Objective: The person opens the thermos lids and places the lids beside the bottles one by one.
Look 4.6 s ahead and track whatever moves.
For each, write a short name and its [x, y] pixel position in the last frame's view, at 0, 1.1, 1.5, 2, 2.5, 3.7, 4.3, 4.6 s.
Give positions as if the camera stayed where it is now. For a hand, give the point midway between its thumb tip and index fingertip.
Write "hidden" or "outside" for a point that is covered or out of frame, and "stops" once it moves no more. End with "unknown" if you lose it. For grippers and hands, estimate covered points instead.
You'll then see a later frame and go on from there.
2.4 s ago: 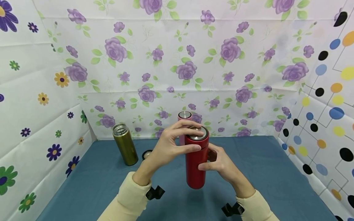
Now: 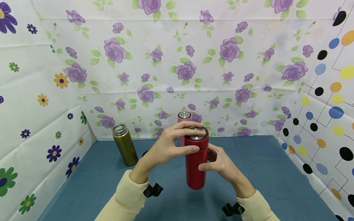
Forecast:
red thermos bottle: [196, 166] [196, 166] [196, 165] [196, 164] [196, 163] [197, 160] [206, 151] [213, 147]
red thermos lid: [197, 137] [196, 137] [196, 135] [198, 136] [196, 132] [189, 124] stops
left hand: [198, 141] [198, 139] [199, 140] [198, 140] [198, 137] [191, 123] [188, 118] [187, 119]

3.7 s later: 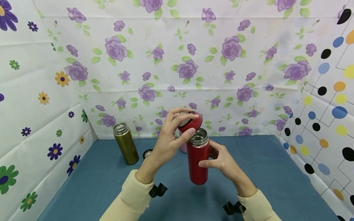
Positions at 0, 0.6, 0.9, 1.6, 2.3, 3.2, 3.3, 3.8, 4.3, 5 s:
red thermos bottle: [198, 159] [207, 151] [214, 146] [229, 136] [245, 134] [261, 133] [262, 135] [262, 139] stops
red thermos lid: [190, 123] [189, 120] [190, 122] [190, 128] [205, 140] [227, 151] [228, 151] [233, 152] [234, 154] [230, 154]
left hand: [193, 123] [189, 118] [189, 118] [202, 124] [218, 131] [233, 145] [234, 146] [237, 148] [237, 149] [228, 138]
right hand: [195, 149] [205, 143] [211, 138] [227, 127] [241, 124] [258, 124] [259, 125] [258, 130] unknown

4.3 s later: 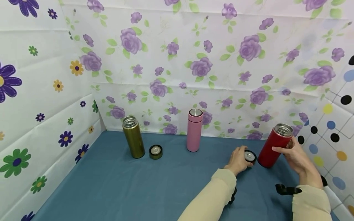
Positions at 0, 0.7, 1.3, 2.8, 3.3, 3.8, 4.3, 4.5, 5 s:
left hand: [247, 154] [239, 140] [222, 129] [188, 124] [190, 124] [192, 125] [194, 126] [194, 126] [198, 126]

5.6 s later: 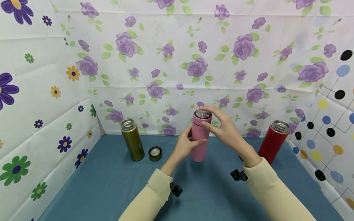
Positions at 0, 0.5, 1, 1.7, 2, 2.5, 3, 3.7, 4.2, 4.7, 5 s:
pink thermos bottle: [200, 142] [199, 150] [197, 151] [197, 154] [197, 153] [196, 152] [198, 156] [199, 160] [197, 157] [197, 161] [201, 169]
pink thermos lid: [202, 117] [203, 125] [200, 125] [201, 127] [201, 127] [200, 125] [201, 130] [202, 132] [200, 130] [201, 135] [204, 139]
left hand: [200, 131] [200, 139] [198, 140] [199, 143] [198, 143] [198, 142] [200, 145] [201, 146] [199, 145] [200, 151] [203, 154]
right hand: [198, 116] [197, 125] [196, 129] [193, 132] [194, 131] [195, 131] [196, 135] [196, 137] [194, 136] [197, 141] [204, 144]

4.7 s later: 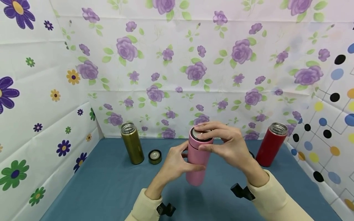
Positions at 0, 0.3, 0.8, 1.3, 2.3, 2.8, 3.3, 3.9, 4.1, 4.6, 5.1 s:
pink thermos bottle: [197, 163] [201, 171] [196, 159] [198, 163] [198, 161] [196, 159] [201, 170] [197, 160] [199, 161] [202, 166] [198, 160]
right hand: [198, 143] [204, 145] [196, 139] [197, 140] [200, 140] [193, 137] [202, 144] [195, 140] [196, 140] [204, 142] [196, 138]

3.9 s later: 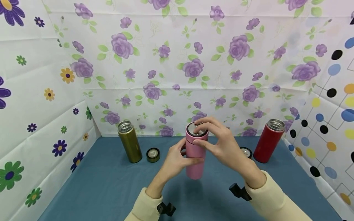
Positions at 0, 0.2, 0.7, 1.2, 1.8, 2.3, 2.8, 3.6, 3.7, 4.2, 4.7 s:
pink thermos bottle: [195, 158] [197, 159] [200, 165] [196, 158] [196, 158] [197, 161] [196, 159] [197, 161] [197, 162] [196, 158] [195, 158]
right hand: [193, 138] [193, 139] [201, 141] [194, 136] [195, 137] [199, 139] [194, 136] [198, 138] [200, 138] [196, 134] [195, 136]

